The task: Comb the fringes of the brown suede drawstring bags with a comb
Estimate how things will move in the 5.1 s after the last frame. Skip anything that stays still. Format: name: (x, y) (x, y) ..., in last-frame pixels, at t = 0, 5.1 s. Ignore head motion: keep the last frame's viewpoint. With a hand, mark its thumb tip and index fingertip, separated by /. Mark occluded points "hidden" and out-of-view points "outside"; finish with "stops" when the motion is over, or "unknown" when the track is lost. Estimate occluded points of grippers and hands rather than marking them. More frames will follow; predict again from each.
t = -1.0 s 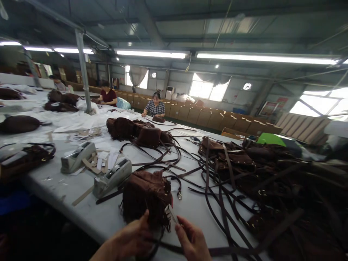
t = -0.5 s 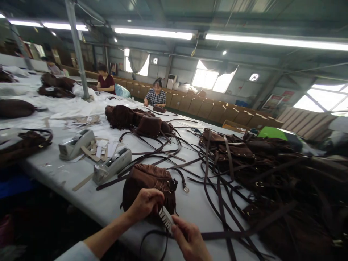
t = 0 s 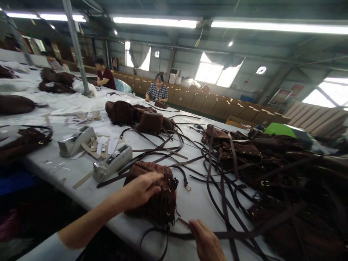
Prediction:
brown suede fringed drawstring bag: (152, 196) (149, 208)
small pale comb: (184, 224) (178, 198)
left hand: (158, 200)/(162, 197) (149, 178)/(147, 181)
right hand: (194, 226)/(188, 227) (186, 207)/(179, 199)

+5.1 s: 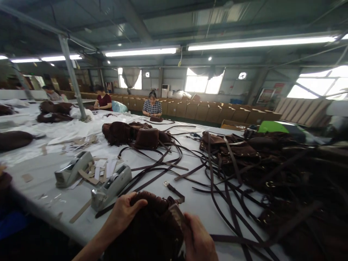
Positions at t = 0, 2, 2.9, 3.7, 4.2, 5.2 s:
brown suede fringed drawstring bag: (150, 232) (167, 232) (167, 189) (173, 190) (173, 198) (172, 208)
small pale comb: (177, 216) (168, 201) (167, 183) (171, 170) (191, 166) (170, 192)
left hand: (147, 198)/(146, 202) (169, 196)/(171, 209) (166, 182)/(166, 186) (176, 170)/(176, 182) (168, 176)/(167, 188) (166, 193)/(167, 199)
right hand: (186, 224)/(179, 217) (180, 216)/(174, 203) (171, 189)/(166, 184) (177, 172)/(171, 169) (197, 169)/(193, 171) (184, 201)/(172, 191)

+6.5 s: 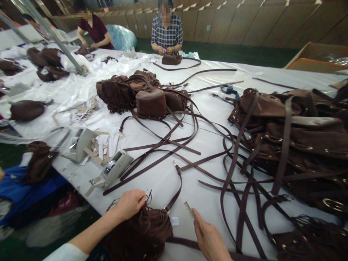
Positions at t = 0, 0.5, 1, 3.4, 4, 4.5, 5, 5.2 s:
brown suede fringed drawstring bag: (139, 235) (133, 236) (133, 246) (122, 224) (120, 226) (122, 230) (121, 234) (121, 230)
small pale comb: (190, 212) (192, 211) hidden (165, 176) (133, 189) (153, 174) (166, 178) (134, 192)
left hand: (144, 196)/(141, 203) (134, 195)/(132, 209) (128, 232)/(123, 228) (134, 196)/(132, 204) (134, 191)/(133, 202) (131, 195)/(134, 203) (133, 202)/(139, 206) (133, 198)/(138, 203)

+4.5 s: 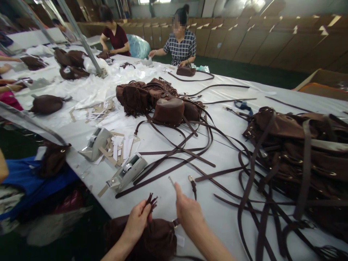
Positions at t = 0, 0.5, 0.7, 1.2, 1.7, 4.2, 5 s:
brown suede fringed drawstring bag: (144, 240) (143, 245) (143, 241) (141, 239) (142, 242) (155, 220) (150, 224)
small pale comb: (173, 183) (185, 188) (153, 200) (173, 206) (148, 218) (180, 191) (161, 201)
left hand: (154, 204)/(154, 211) (157, 211)/(158, 215) (156, 207)/(158, 213) (134, 197)/(131, 180) (139, 210)/(140, 217) (148, 201)/(130, 188) (159, 212)/(160, 214)
right hand: (190, 197)/(182, 181) (190, 204)/(182, 189) (171, 217)/(161, 198) (180, 217)/(176, 205) (164, 235)/(156, 216) (187, 207)/(182, 196) (171, 212)/(165, 201)

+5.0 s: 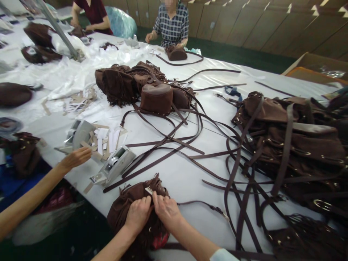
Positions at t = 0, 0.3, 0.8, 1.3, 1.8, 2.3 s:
brown suede fringed drawstring bag: (138, 215) (135, 223) (140, 224) (139, 220) (139, 210) (143, 210)
small pale comb: (150, 191) (170, 190) (164, 178) (192, 164) (153, 195) (170, 178)
left hand: (148, 202)/(149, 204) (151, 215)/(150, 216) (165, 189)/(166, 189) (160, 187)/(162, 189) (152, 215)/(150, 210) (148, 210)/(149, 212)
right hand: (160, 201)/(154, 192) (180, 196)/(172, 189) (174, 189)/(168, 179) (198, 176)/(195, 169) (168, 205)/(160, 194) (181, 185)/(174, 177)

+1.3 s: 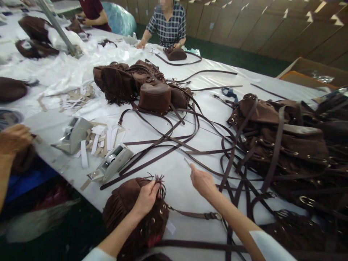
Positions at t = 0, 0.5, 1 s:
brown suede fringed drawstring bag: (136, 215) (136, 207) (140, 207)
small pale comb: (188, 163) (150, 192) (167, 176)
left hand: (157, 184)/(159, 186) (149, 211)/(147, 207) (145, 207)/(146, 208)
right hand: (194, 175)/(192, 168) (164, 202)/(157, 191) (177, 183)/(171, 176)

